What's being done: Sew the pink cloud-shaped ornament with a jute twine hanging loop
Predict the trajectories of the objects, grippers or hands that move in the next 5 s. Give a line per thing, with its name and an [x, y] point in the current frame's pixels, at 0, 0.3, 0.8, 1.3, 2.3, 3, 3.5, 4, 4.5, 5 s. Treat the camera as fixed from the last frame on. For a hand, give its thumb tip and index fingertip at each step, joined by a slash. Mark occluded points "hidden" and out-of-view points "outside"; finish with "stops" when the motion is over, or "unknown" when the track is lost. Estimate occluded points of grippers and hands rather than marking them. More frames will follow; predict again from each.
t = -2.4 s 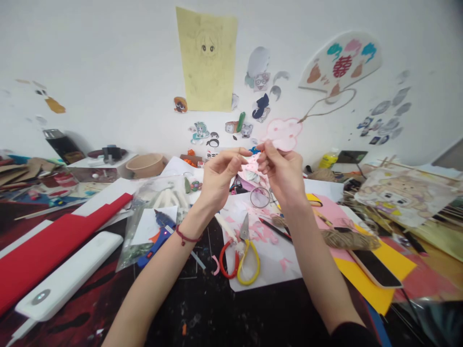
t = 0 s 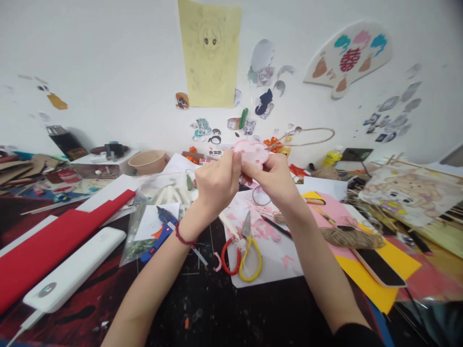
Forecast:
pink cloud-shaped ornament with twine loop: [251, 154] [270, 145] [286, 138] [289, 136] [270, 144] [272, 145] [275, 146] [278, 145] [276, 146] [270, 149]
thin silver wire: hidden [269, 117] [275, 112] [279, 101] [283, 93] [280, 98] [283, 95] [273, 92] [273, 90] [256, 92]
left hand: [238, 156]/[235, 171] [253, 153]/[252, 168] [260, 160]/[260, 174] [259, 159]/[259, 179] [263, 157]/[248, 179] [258, 165]/[246, 188] [270, 164]/[248, 189] [267, 166]/[251, 188] [263, 165]/[249, 188] [252, 163]/[242, 189]
right hand: [235, 162]/[241, 176] [254, 152]/[259, 168] [265, 146]/[267, 163] [268, 145]/[269, 163] [256, 154]/[262, 168] [261, 153]/[262, 171] [262, 154]/[265, 171] [265, 155]/[269, 173] [264, 156]/[266, 174] [258, 159]/[262, 178]

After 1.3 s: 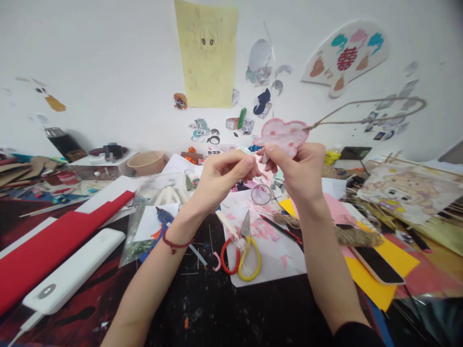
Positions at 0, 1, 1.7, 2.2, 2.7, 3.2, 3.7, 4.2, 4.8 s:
pink cloud-shaped ornament with twine loop: [285, 136] [267, 143] [268, 145] [271, 145] [274, 145] [271, 146] [267, 148] [261, 158] [253, 160]
thin silver wire: [273, 101] [277, 93] [275, 98] [277, 95] [267, 92] [267, 91] [250, 93] [237, 99] [222, 93]
left hand: [256, 159]/[256, 179] [259, 156]/[245, 178] [255, 165]/[243, 187] [266, 164]/[245, 189] [263, 165]/[248, 187] [259, 165]/[246, 188] [249, 163]/[239, 188] [244, 163]/[238, 189] [242, 159]/[240, 183]
right hand: [264, 145]/[265, 163] [253, 154]/[259, 168] [257, 153]/[258, 171] [258, 154]/[262, 170] [261, 155]/[265, 172] [260, 156]/[263, 173] [254, 159]/[259, 177] [253, 163]/[243, 163] [252, 165]/[239, 164]

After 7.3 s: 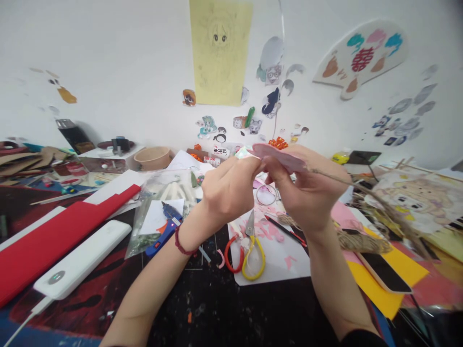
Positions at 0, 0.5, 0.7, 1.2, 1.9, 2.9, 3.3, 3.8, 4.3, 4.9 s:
pink cloud-shaped ornament with twine loop: [279, 157] [294, 150] [302, 147] [300, 145] [305, 150] [307, 154] [303, 155] [290, 153] [297, 144] [285, 151]
thin silver wire: [279, 96] [318, 81] [286, 83] [278, 86] [310, 80] [334, 90] [311, 83] [265, 91] [278, 79] [250, 90]
left hand: [262, 165]/[263, 168] [272, 159]/[259, 166] [269, 160]/[255, 172] [270, 165]/[256, 180] [276, 169]/[260, 181] [280, 176]/[264, 178] [278, 171]/[265, 180] [272, 162]/[260, 173] [264, 164]/[258, 182] [260, 161]/[258, 182]

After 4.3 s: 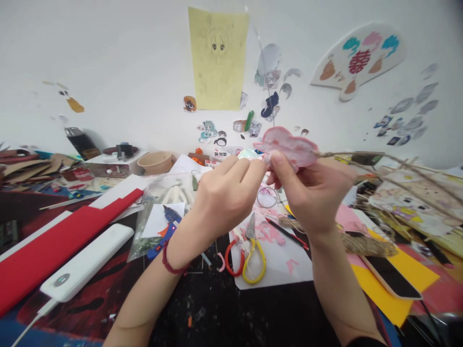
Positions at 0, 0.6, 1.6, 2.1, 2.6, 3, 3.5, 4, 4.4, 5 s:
pink cloud-shaped ornament with twine loop: [289, 147] [279, 155] [276, 155] [265, 157] [265, 156] [253, 165] [251, 164] [254, 162] [253, 161] [273, 149]
thin silver wire: [268, 87] [242, 98] hidden hidden hidden hidden hidden hidden hidden [232, 150]
left hand: [259, 168]/[253, 184] [255, 165]/[254, 185] [258, 170]/[254, 177] [252, 171]/[248, 177] [259, 166]/[254, 168] [248, 168]/[244, 180] [250, 167]/[250, 175] [246, 162]/[247, 171] [239, 163]/[245, 170] [255, 160]/[246, 172]
right hand: [273, 158]/[276, 183] [268, 162]/[260, 174] [270, 162]/[289, 187] [263, 164]/[280, 183] [264, 166]/[274, 185] [254, 173]/[250, 177] [255, 174]/[246, 174] [257, 172]/[253, 181] [251, 169]/[258, 185] [267, 159]/[270, 181]

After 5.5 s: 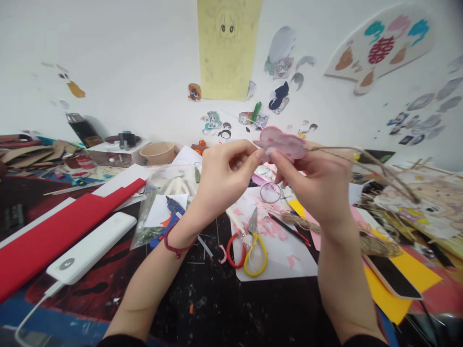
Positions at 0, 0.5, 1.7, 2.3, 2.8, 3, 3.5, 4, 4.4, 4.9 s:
pink cloud-shaped ornament with twine loop: [282, 144] [281, 149] [281, 152] [278, 152] [276, 152] [272, 152] [276, 150] [281, 149] [281, 148] [274, 153]
thin silver wire: [235, 127] [220, 115] [219, 231] hidden hidden hidden hidden hidden hidden hidden
left hand: [266, 153]/[262, 169] [267, 152]/[260, 173] [270, 162]/[257, 177] [267, 161]/[260, 170] [268, 159]/[259, 165] [264, 160]/[255, 167] [266, 158]/[257, 165] [265, 159]/[259, 169] [267, 158]/[259, 170] [270, 162]/[261, 181]
right hand: [273, 155]/[281, 178] [274, 156]/[271, 171] [279, 161]/[279, 176] [280, 161]/[278, 177] [278, 161]/[279, 179] [276, 161]/[276, 176] [281, 159]/[282, 177] [283, 159]/[294, 181] [281, 161]/[292, 180] [280, 161]/[285, 179]

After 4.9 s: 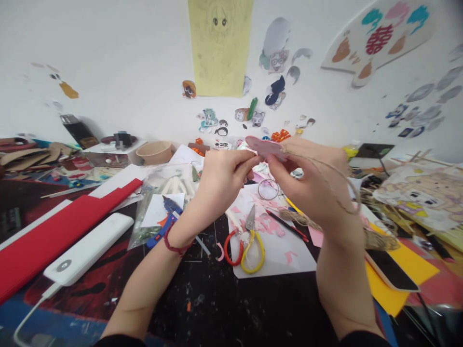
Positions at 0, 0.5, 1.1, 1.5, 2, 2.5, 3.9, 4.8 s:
pink cloud-shaped ornament with twine loop: [265, 149] [266, 149] [268, 147] [268, 147] [267, 148] [266, 148] [286, 141] [286, 147]
left hand: [262, 158]/[254, 178] [260, 161]/[251, 171] [254, 160]/[252, 171] [255, 159]/[253, 172] [251, 160]/[251, 169] [254, 159]/[251, 171] [261, 154]/[255, 160] [257, 152]/[254, 155]
right hand: [271, 157]/[277, 176] [271, 156]/[276, 176] [272, 155]/[283, 175] [274, 156]/[286, 177] [270, 158]/[283, 178] [269, 161]/[282, 179] [266, 161]/[276, 176] [262, 161]/[269, 161]

